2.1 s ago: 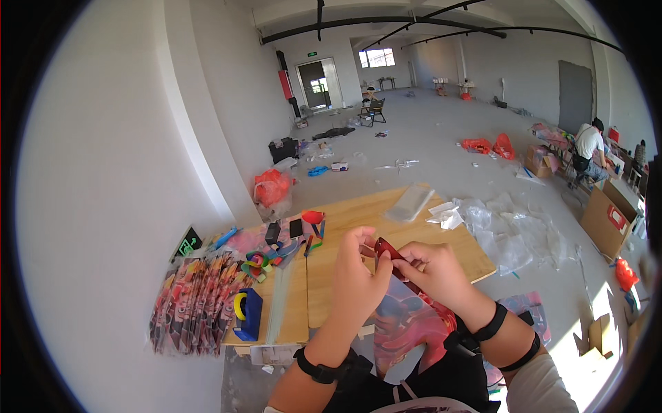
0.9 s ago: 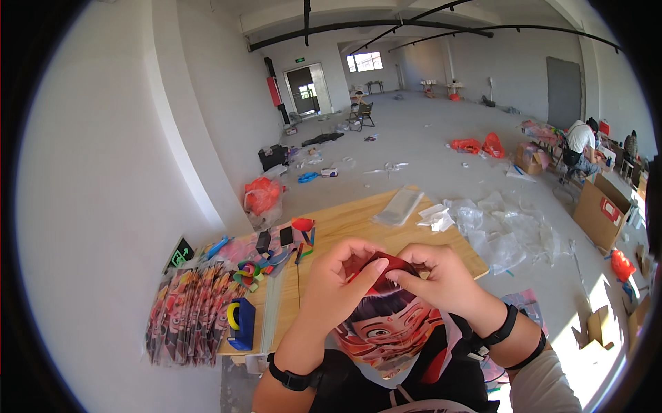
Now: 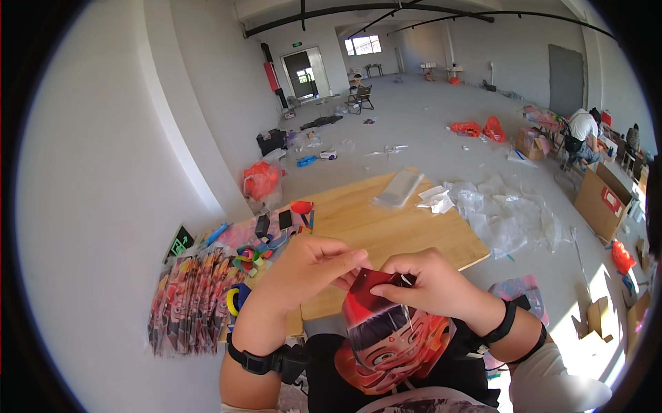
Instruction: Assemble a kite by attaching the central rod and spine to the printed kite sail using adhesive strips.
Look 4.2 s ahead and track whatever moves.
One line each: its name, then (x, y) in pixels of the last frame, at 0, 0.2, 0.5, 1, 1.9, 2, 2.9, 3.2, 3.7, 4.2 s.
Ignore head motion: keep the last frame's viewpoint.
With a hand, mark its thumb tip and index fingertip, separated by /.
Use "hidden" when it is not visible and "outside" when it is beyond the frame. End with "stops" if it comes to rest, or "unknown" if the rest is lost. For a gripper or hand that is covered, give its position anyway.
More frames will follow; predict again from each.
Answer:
printed cartoon kite sail: (391, 341) (391, 343) (392, 343) (391, 341) (392, 347) (393, 347) (394, 348) (397, 347) (398, 348) (401, 326)
left hand: (360, 254)/(364, 264) (361, 263)/(361, 267) (362, 266)/(357, 270) (362, 269)/(354, 273) (367, 283)/(363, 278) (363, 278)/(360, 279) (358, 267)/(357, 273) (361, 273)/(357, 277) (358, 271)/(357, 275) (360, 324)/(365, 310)
right hand: (380, 293)/(386, 285) (378, 294)/(382, 287) (377, 294)/(381, 285) (376, 293)/(381, 286) (377, 299)/(381, 291) (376, 300)/(382, 293) (378, 303)/(381, 294) (381, 301)/(386, 293) (382, 300)/(385, 292) (399, 267)/(389, 260)

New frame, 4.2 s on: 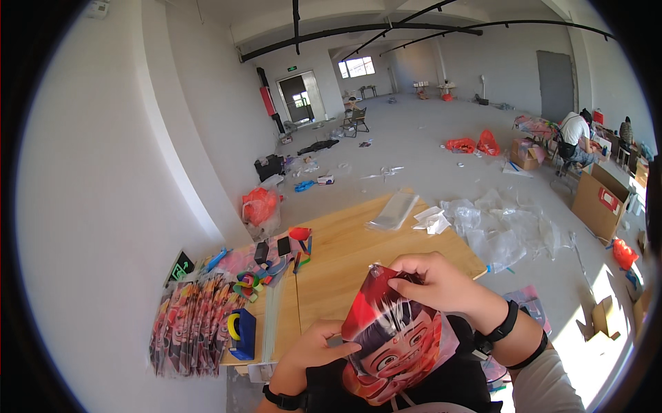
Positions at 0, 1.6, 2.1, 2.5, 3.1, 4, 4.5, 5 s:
printed cartoon kite sail: (397, 346) (395, 297) (399, 302) (392, 306) (376, 298) (371, 284) stops
left hand: (357, 345)/(363, 331) (374, 304)/(373, 299) (355, 319)/(349, 301) (345, 329)/(349, 316) (387, 323)/(380, 306) (386, 309)/(376, 293) (371, 309)/(369, 300) (312, 348)/(311, 342)
right hand: (392, 290)/(383, 283) (420, 302)/(417, 290) (432, 292)/(428, 293) (441, 291)/(440, 289) (446, 299)/(446, 289) (443, 313)/(438, 314) (442, 311)/(437, 312) (447, 286)/(442, 283)

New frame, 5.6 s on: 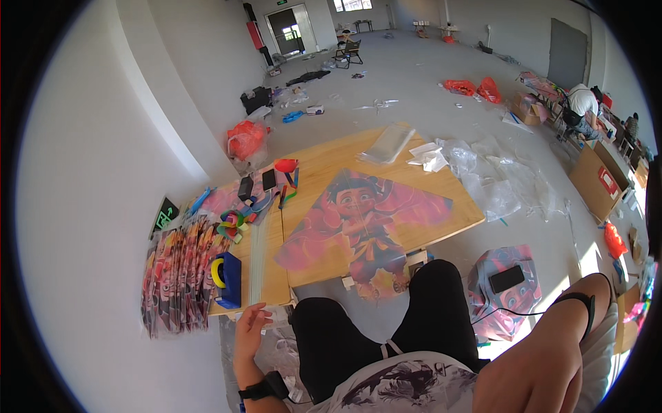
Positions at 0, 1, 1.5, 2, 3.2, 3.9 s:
left hand: (262, 314)/(265, 306) (247, 313)/(247, 313) (234, 314)/(231, 314) (229, 316)/(226, 316) (279, 323)/(280, 321) (290, 315)/(287, 313)
right hand: outside (448, 300)/(444, 305) (454, 286)/(450, 292) (452, 290)/(448, 295) (458, 288)/(450, 295) (459, 293)/(452, 298)

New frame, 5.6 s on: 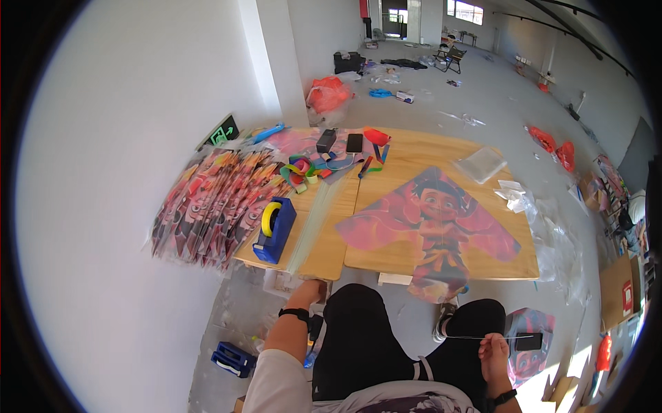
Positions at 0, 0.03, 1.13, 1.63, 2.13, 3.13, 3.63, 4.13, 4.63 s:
thin white kite rod: (487, 339) (487, 339) (489, 339) (491, 340) (494, 337) (534, 321) (536, 333) stops
left hand: (321, 293)/(324, 289) (321, 292)/(323, 289) (323, 286)/(317, 284) (325, 282)/(317, 279) (317, 292)/(310, 290) (469, 328)/(474, 363) outside outside (334, 411)/outside
right hand: (497, 334)/(489, 338) (497, 334)/(488, 338) (496, 335)/(488, 338) (496, 338)/(486, 340) (506, 326)/(494, 334) (520, 328)/(520, 326) (531, 333)/(528, 334) stops

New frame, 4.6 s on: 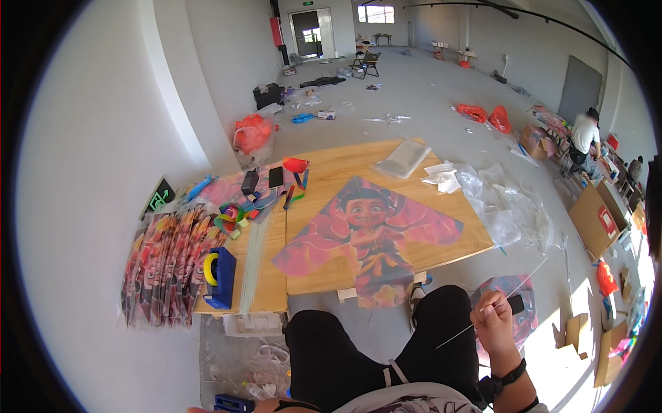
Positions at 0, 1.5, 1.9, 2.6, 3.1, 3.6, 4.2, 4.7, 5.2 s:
thin white kite rod: (493, 306) (493, 309) (493, 309) (496, 308) (493, 308) (459, 296) (471, 275) (470, 274) (465, 278)
left hand: (195, 401)/outside (204, 399)/outside (206, 398)/outside (264, 315)/(307, 372) (269, 300)/(307, 348) (412, 224)/(411, 213) (432, 190)/(435, 184) (426, 191)/(431, 183) (439, 182)/(443, 168)
right hand: (488, 307)/(487, 309) (490, 307)/(488, 309) (492, 308)/(489, 310) (496, 307)/(494, 308) (492, 306)/(489, 308) (460, 289)/(457, 292) (465, 275)/(463, 280) stops

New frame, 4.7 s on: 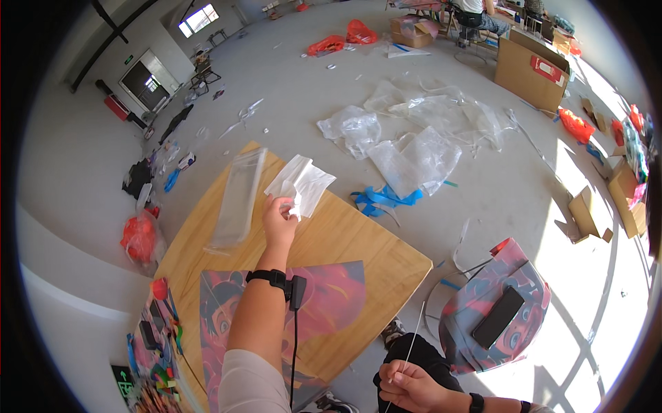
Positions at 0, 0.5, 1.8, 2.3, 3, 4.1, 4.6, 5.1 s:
thin white kite rod: (405, 363) (402, 367) outside outside hidden hidden hidden hidden
left hand: (293, 216)/(291, 201) (283, 219)/(277, 191) outside outside outside outside unknown
right hand: (395, 373)/(396, 380) (395, 372)/(393, 379) outside unknown

